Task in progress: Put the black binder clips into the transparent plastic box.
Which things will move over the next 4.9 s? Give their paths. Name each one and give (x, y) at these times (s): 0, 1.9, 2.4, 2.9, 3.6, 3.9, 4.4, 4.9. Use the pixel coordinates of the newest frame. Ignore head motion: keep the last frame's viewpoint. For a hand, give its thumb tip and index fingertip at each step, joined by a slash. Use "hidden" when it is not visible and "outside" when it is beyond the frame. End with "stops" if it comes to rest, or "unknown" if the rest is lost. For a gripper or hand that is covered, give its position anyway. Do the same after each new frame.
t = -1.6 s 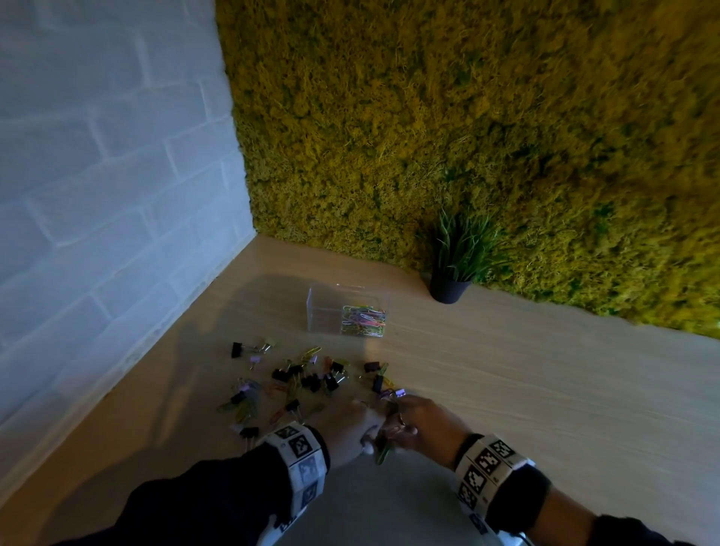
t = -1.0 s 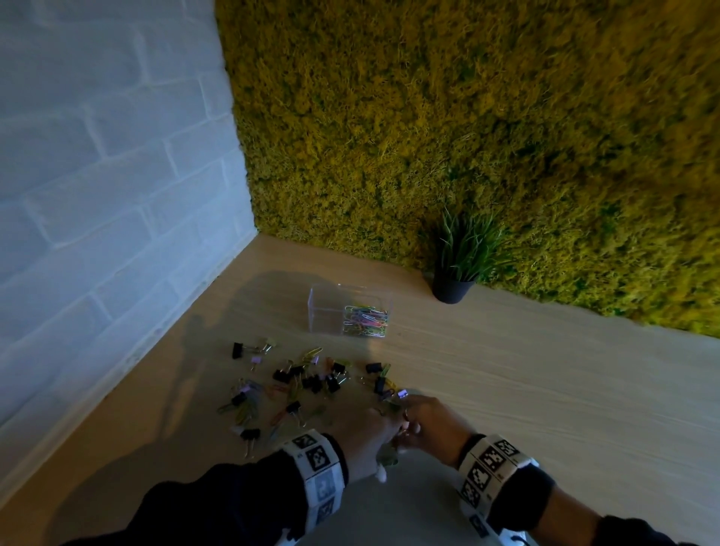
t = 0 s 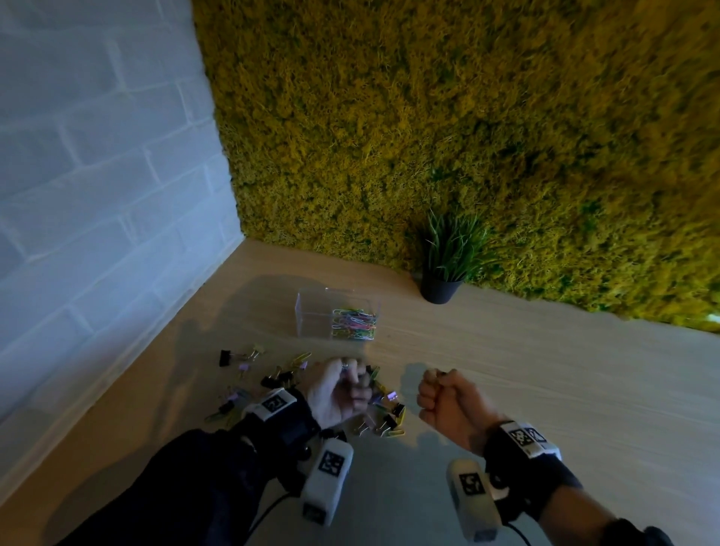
right hand: (432, 385)/(433, 383) (403, 376)/(389, 379) (399, 400)/(404, 401) (409, 400)/(411, 400) (390, 306)/(394, 309) (392, 385)/(398, 374) (301, 364)/(296, 355) (320, 374)/(314, 367)

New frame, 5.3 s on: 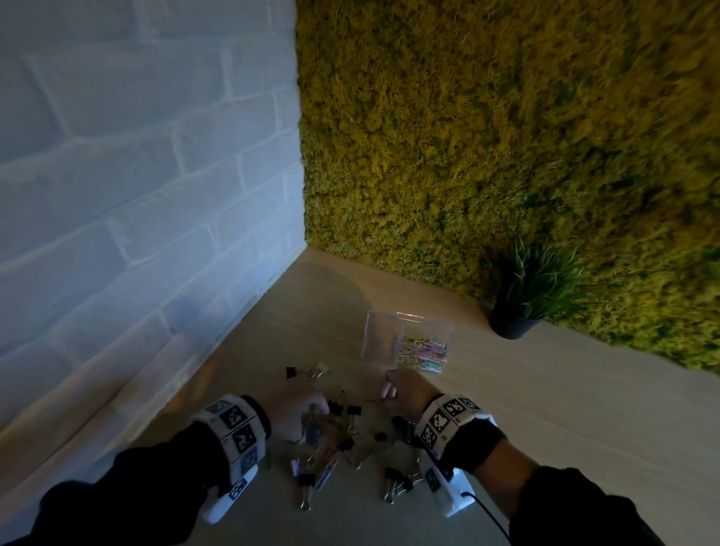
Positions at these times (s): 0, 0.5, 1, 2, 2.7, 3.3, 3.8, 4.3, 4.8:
left hand: (306, 426)/(329, 405) (316, 432)/(325, 416) (310, 391)/(323, 384) (274, 466)/(268, 461) (275, 384)/(269, 391) (282, 417)/(281, 415) (324, 429)/(323, 410) (313, 395)/(316, 397) (333, 400)/(329, 423)
right hand: (387, 400)/(384, 395) (397, 381)/(379, 388) (370, 398)/(368, 389) (332, 407)/(342, 397) (350, 374)/(359, 393) (326, 424)/(318, 420) (335, 459)/(334, 434) (346, 421)/(350, 426) (375, 385)/(382, 407)

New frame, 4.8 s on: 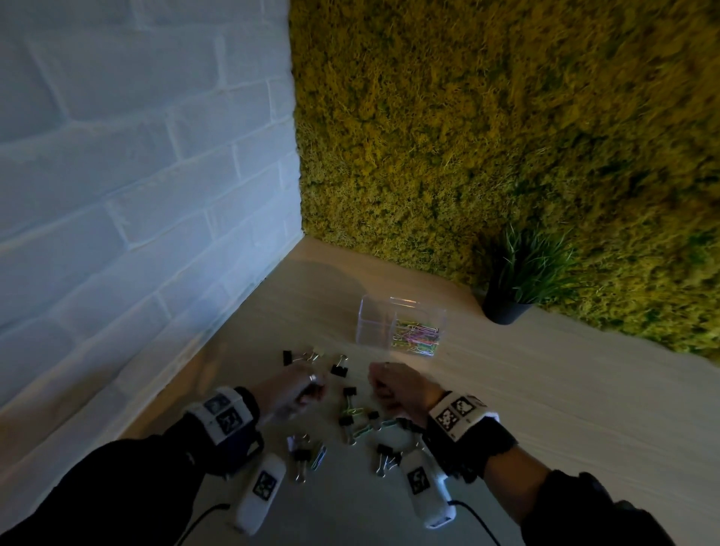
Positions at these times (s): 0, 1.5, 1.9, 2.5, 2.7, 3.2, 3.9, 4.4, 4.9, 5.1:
left hand: (326, 378)/(323, 399) (400, 309)/(413, 302) (400, 280)/(408, 299) (358, 413)/(368, 403) (349, 407)/(364, 385) (390, 396)/(396, 378) (320, 365)/(332, 373) (328, 399)/(326, 401) (328, 399)/(333, 408) (338, 375)/(333, 378)
right hand: (368, 365)/(374, 386) (442, 301)/(430, 301) (447, 297)/(439, 299) (437, 386)/(416, 371) (436, 404)/(421, 384) (436, 404)/(432, 394) (458, 402)/(448, 395) (458, 399)/(451, 400) (419, 380)/(422, 378) (403, 363)/(406, 381)

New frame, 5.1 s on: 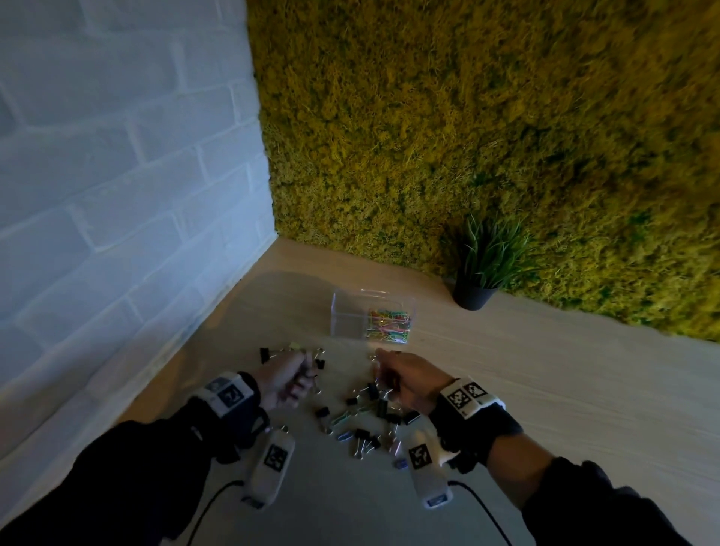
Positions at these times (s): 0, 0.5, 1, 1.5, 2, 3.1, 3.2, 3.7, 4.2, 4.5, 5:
left hand: (314, 366)/(308, 369) (347, 411)/(344, 408) (326, 432)/(323, 413) (315, 422)/(325, 411) (313, 428)/(308, 433) (351, 424)/(342, 423) (340, 429)/(333, 431) (367, 347)/(353, 356) (370, 362)/(385, 363) (369, 373)/(368, 371) (372, 298)/(355, 303)
right hand: (376, 350)/(379, 366) (362, 392)/(364, 405) (404, 398)/(400, 403) (402, 460)/(400, 455) (444, 370)/(449, 387) (423, 348)/(424, 350) (419, 345)/(414, 348) (386, 385)/(404, 392) (427, 336)/(440, 345) (436, 335)/(449, 342) (411, 292)/(420, 291)

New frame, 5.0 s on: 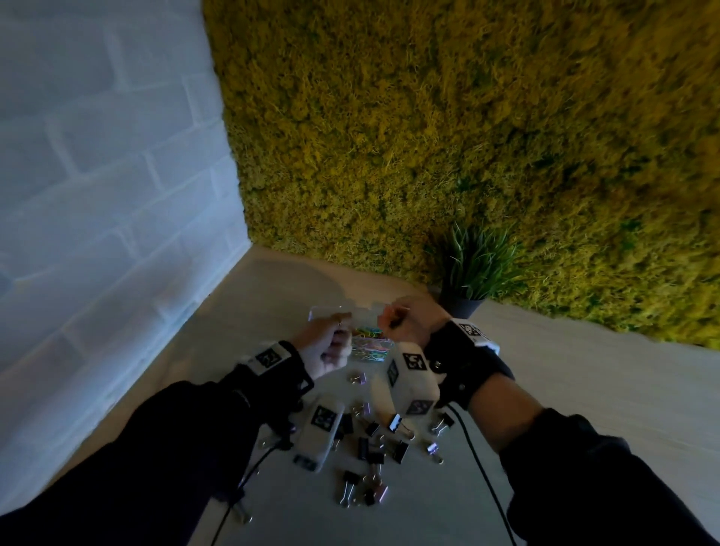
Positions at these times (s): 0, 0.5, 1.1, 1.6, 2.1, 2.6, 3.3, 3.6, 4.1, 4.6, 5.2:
black binder clip: (234, 383) (234, 383) (234, 383) (234, 383) (275, 410) hidden hidden hidden hidden hidden hidden
black binder clip: (447, 420) (447, 420) (447, 420) (447, 420) (400, 451) hidden hidden hidden hidden hidden hidden
purple binder clip: (432, 449) (432, 449) (432, 449) (432, 449) hidden hidden hidden hidden (418, 432) stops
handful of black binder clips: hidden hidden hidden hidden hidden (375, 457) (380, 426) (383, 416) (420, 411) (422, 392) (395, 384)
handful of mixed binder clips: hidden hidden hidden hidden hidden (276, 447) (291, 435) (289, 444) (279, 430) (288, 435) (272, 402)
left hand: (351, 318)/(331, 326) (349, 285)/(369, 310) (320, 347)/(333, 306) (256, 340)/(247, 323) (265, 417)/(264, 379) (278, 493)/(292, 424) (299, 451)/(303, 422) (299, 457)/(301, 438) (286, 441)/(286, 434) (301, 436)/(291, 424) (297, 394)/(297, 393)
right hand: (393, 309)/(403, 310) (408, 296)/(382, 300) (364, 342)/(353, 335) (432, 372)/(440, 364) (389, 419)/(412, 407) (359, 517)/(358, 413) (373, 435)/(361, 418) (372, 424)/(368, 412) (403, 393)/(403, 392) (411, 369)/(409, 371) (389, 349)/(395, 374)

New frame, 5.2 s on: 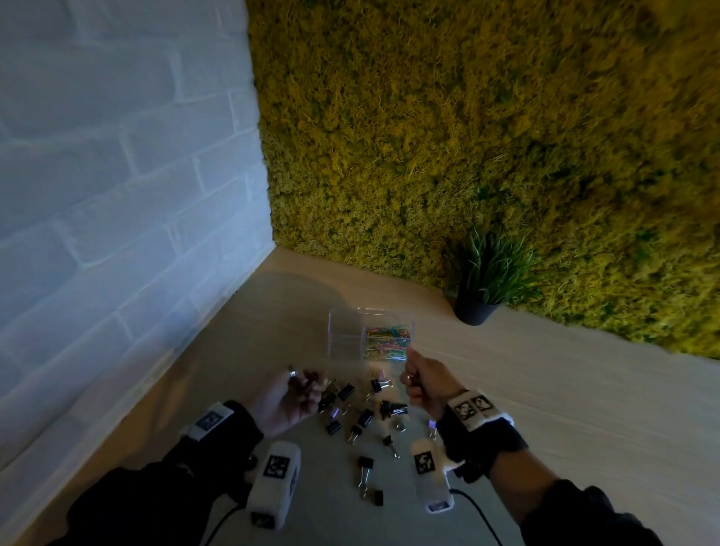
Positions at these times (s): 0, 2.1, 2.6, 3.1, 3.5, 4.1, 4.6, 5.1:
handful of black binder clips: (414, 379) (432, 373) (411, 343) (391, 328) (361, 324) (349, 348) stops
handful of mixed binder clips: (302, 387) hidden (340, 326) (339, 336) (338, 343) (336, 353) stops
black binder clip: (397, 409) (397, 409) (397, 409) (397, 409) (397, 409) (397, 409) (388, 424) (396, 419)
left hand: (326, 381)/(324, 381) (409, 423)/(395, 424) (347, 321)/(355, 314) (328, 296)/(339, 305) (336, 343)/(341, 306) (265, 358)/(263, 349) (321, 420)/(328, 377) (327, 416)/(337, 405)
right hand: (408, 347)/(414, 369) (426, 345)/(420, 361) (415, 328)/(405, 331) (402, 314)/(386, 316) (363, 306)/(358, 311) (434, 355)/(436, 356) (385, 435)/(393, 399) (389, 424)/(380, 422)

